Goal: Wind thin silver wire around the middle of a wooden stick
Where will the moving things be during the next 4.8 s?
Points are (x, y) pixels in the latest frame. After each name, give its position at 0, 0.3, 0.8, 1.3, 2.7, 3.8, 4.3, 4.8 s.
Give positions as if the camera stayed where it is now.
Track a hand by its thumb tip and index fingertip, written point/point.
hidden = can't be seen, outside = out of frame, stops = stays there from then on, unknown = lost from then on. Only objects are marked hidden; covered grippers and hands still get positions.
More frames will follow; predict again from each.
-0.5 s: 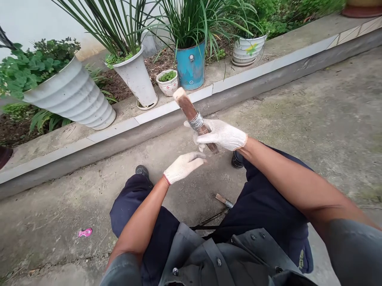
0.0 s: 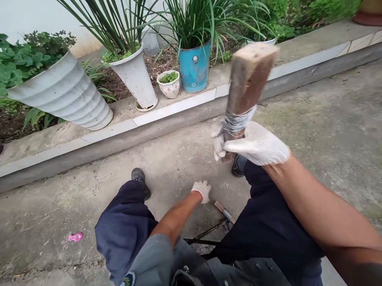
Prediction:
wooden stick with silver wire coil: (238, 123) (260, 106) (246, 107) (206, 129) (203, 140) (213, 162) (199, 140) (201, 166)
darker wooden stick with wire wrap: (227, 214) (225, 210) (176, 158) (171, 237) stops
left hand: (209, 202)/(210, 189) (211, 210)/(216, 204) (168, 170)/(168, 169) unknown
right hand: (224, 149)/(211, 135) (247, 131)/(236, 116) (237, 129)/(228, 116) (198, 149)/(192, 137) (203, 145)/(205, 144) (221, 167)/(217, 165) (203, 145)/(205, 143) (204, 177)/(206, 171)

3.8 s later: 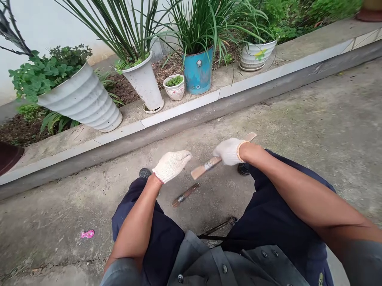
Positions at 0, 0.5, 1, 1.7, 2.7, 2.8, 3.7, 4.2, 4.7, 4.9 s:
wooden stick with silver wire coil: (220, 158) (205, 137) (208, 160) hidden hidden hidden hidden (206, 130) (215, 167) (205, 146)
left hand: (190, 157)/(192, 160) (196, 162)/(197, 166) (191, 160)/(191, 165) (193, 163)/(194, 169) (192, 163)/(192, 169) (194, 163)/(194, 167) (193, 161)/(194, 166) (197, 155)/(199, 163) (197, 162)/(197, 168) (196, 156)/(198, 164)
right hand: (227, 162)/(223, 161) (209, 142)/(211, 140) (211, 171)/(213, 166) unknown

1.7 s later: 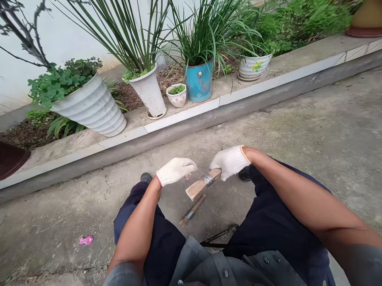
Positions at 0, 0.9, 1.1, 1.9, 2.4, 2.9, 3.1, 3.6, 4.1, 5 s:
wooden stick with silver wire coil: hidden hidden hidden hidden (207, 136) (216, 171) (206, 150) (219, 153) (207, 133) (208, 136)
left hand: (194, 166)/(195, 172) (193, 166)/(194, 172) (195, 166)/(195, 171) (194, 165)/(195, 170) (198, 159)/(200, 166) (199, 166)/(198, 171) (198, 160)/(199, 168) (194, 163)/(192, 170) (197, 163)/(198, 171) (195, 162)/(197, 168)

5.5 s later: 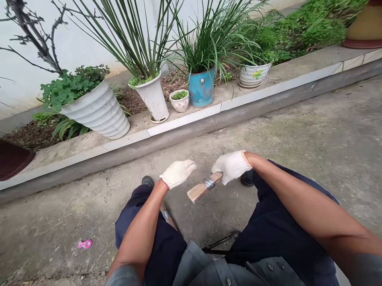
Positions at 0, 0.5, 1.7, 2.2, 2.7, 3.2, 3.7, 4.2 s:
wooden stick with silver wire coil: (215, 178) (218, 143) (219, 180) (222, 141) (216, 177) (222, 148) (213, 143) (222, 166)
right hand: (221, 180)/(222, 175) (219, 148)/(219, 147) (228, 182)/(227, 177) (222, 147)/(223, 145) (223, 182)/(223, 177) (224, 155)/(223, 154) (210, 154)/(215, 152) (229, 171)/(226, 169)

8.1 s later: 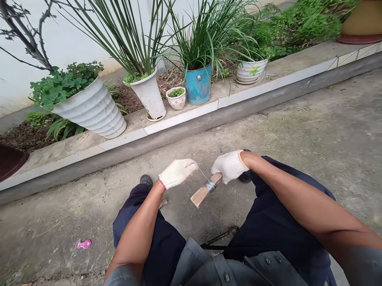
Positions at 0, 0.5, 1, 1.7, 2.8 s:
wooden stick with silver wire coil: (214, 130) (216, 127) (217, 177) (220, 149) (215, 178)

